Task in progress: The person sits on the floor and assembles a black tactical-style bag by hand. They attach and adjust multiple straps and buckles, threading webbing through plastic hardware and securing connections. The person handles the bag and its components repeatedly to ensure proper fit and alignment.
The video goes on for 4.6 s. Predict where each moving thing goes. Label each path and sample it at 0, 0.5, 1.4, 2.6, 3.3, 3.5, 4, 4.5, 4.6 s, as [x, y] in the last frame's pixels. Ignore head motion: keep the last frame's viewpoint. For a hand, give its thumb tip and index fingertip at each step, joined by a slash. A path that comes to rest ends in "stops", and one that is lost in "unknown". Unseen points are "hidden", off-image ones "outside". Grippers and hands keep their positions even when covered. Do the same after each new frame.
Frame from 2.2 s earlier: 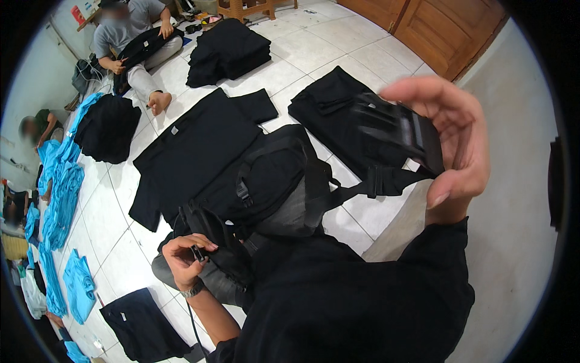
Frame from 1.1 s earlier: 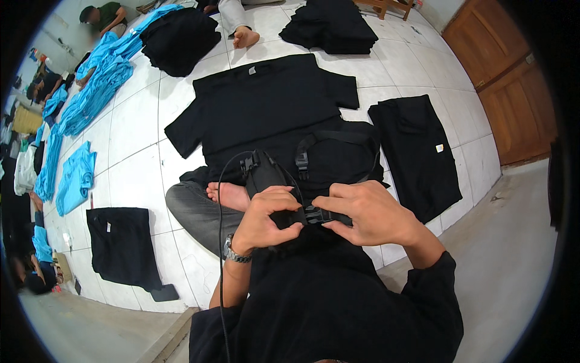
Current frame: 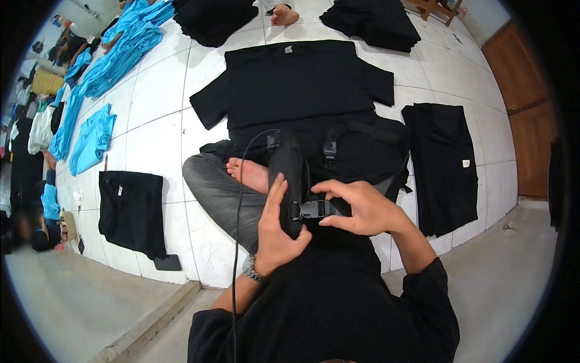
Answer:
black tactical bag with straps and buckles: [286, 174] [272, 175] [281, 192] [278, 212] [294, 214] [293, 215] [273, 210] [288, 202] [286, 203]
left hand: [300, 225]/[284, 182] [258, 218]/[249, 183] [247, 214]/[251, 194] [222, 231]/[242, 216] [299, 209]/[315, 199] [299, 207]/[316, 200] [295, 196]/[312, 185] [294, 189]/[311, 182] [296, 190]/[311, 182]
right hand: [322, 226]/[312, 190] [270, 239]/[269, 207] [301, 196]/[308, 196] [314, 202]/[309, 178] [380, 179]/[379, 170] [408, 161]/[411, 152] [397, 201]/[398, 195] [419, 150]/[414, 134] [402, 142]/[402, 128]

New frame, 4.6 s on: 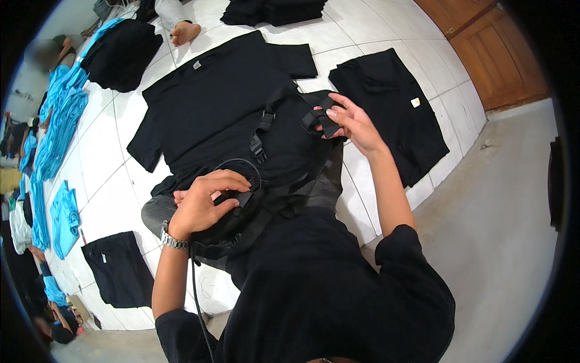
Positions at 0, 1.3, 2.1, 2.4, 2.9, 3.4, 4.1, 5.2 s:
black tactical bag with straps and buckles: [231, 220] [214, 208] [207, 212] [214, 212] [224, 204] [243, 199] [244, 193] [233, 196]
left hand: [235, 204]/[245, 191] [226, 175]/[234, 163] [237, 171]/[242, 157] [238, 181]/[244, 164] [230, 187]/[238, 170] [260, 205]/[253, 174] [247, 202]/[249, 171] [226, 189]/[238, 173]
right hand: [330, 110]/[329, 95] [416, 179]/[384, 122] unknown

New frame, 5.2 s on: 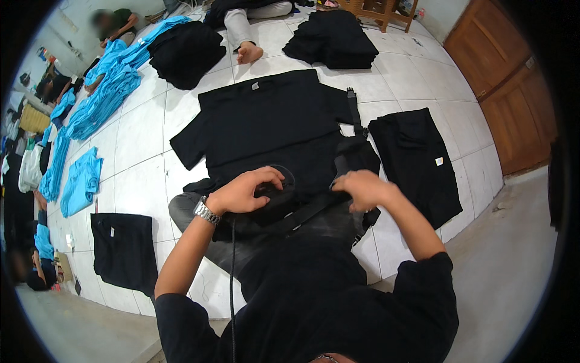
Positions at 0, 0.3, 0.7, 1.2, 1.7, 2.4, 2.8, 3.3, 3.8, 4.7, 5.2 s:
black tactical bag with straps and buckles: [267, 211] [267, 205] [246, 206] [259, 212] [263, 209] [265, 206] [268, 207] [267, 207] [269, 208] [264, 209] [263, 208]
left hand: [265, 201]/[279, 190] [268, 188]/[281, 184] [265, 179]/[284, 177] [270, 185]/[285, 180] [269, 186]/[284, 181] [271, 185]/[284, 180] [271, 184]/[283, 179] [267, 184]/[283, 180] [266, 186]/[288, 175] [264, 188]/[283, 171] [265, 187]/[282, 170]
right hand: [354, 208]/[336, 189] [324, 213]/[321, 200] [372, 221]/[376, 220] [237, 344]/[209, 328] [297, 250]/[289, 241] [295, 239]/[287, 233] [296, 243]/[283, 238] [307, 239]/[294, 230] [344, 251]/[345, 239] [389, 210]/[370, 191] [370, 215]/[340, 173]

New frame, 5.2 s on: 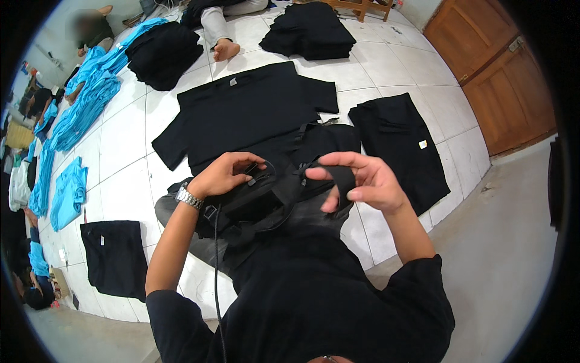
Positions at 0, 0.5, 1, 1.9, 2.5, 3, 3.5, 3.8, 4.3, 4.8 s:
left hand: [248, 179]/[264, 161] [249, 179]/[265, 162] [250, 179]/[264, 163] [255, 181]/[268, 163] [262, 194]/[266, 177] [262, 198]/[266, 182] [262, 197]/[267, 181] [264, 194]/[268, 177] [255, 177]/[262, 165] [258, 178]/[260, 159]
right hand: [355, 197]/[321, 157] [360, 172]/[341, 145] [378, 124]/[362, 108] [355, 150]/[331, 155] [432, 166]/[407, 172] [426, 151]/[419, 161] [430, 156]/[422, 163] [393, 174]/[385, 185] [338, 196]/[337, 183] [289, 251]/[273, 236]

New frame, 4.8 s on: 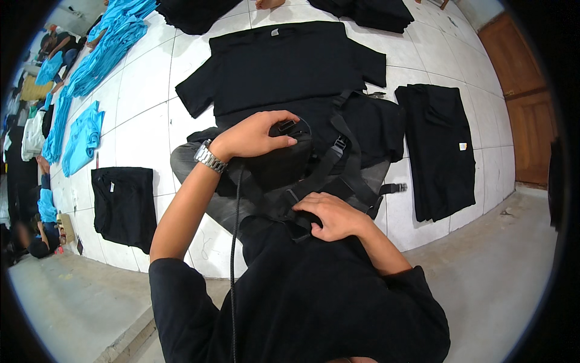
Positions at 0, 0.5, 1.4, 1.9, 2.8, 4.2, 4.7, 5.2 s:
black tactical bag with straps and buckles: [275, 162] [275, 160] [272, 161] [279, 169] [285, 157] [288, 166] [280, 154] [279, 154]
left hand: [293, 141]/[297, 120] [297, 141]/[300, 125] [293, 108]/[299, 124] [286, 125]/[289, 109] [293, 268]/[320, 240] [292, 288]/[320, 261] [319, 268]/[336, 222] [326, 267]/[337, 223]
right hand: [310, 226]/[296, 207] [310, 230]/[309, 213] [313, 251]/[317, 242] [318, 276]/[299, 240] [326, 248]/[299, 198] [396, 238]/[371, 197] [358, 243]/[337, 193] [343, 249]/[326, 192]

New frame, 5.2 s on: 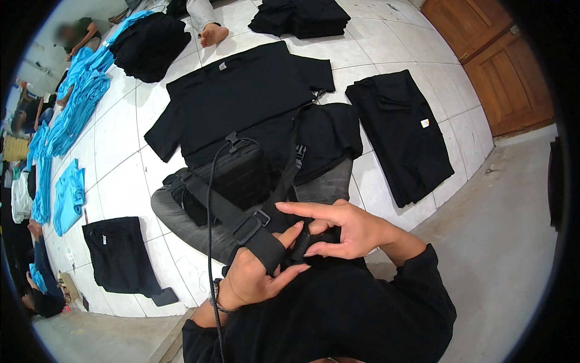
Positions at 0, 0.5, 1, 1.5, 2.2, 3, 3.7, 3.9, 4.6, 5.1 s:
black tactical bag with straps and buckles: [232, 178] [229, 177] [228, 177] [227, 178] [225, 177] [225, 175] [224, 175] [223, 175] [219, 177] [218, 178]
left hand: [303, 271]/[299, 227] [291, 265]/[294, 234] [292, 265]/[301, 228] [296, 265]/[294, 228] [294, 265]/[288, 228] [289, 257]/[278, 224] [264, 252]/[279, 228] [257, 245]/[275, 231] [259, 242]/[268, 236] [262, 244]/[272, 237]
right hand: [313, 250]/[279, 201] [319, 250]/[281, 205] [313, 252]/[278, 206] [320, 250]/[297, 212] [315, 286]/[302, 270] [308, 255]/[309, 249] [304, 244]/[301, 228] [290, 249]/[286, 231] [288, 261]/[288, 259] [287, 239]/[276, 234]

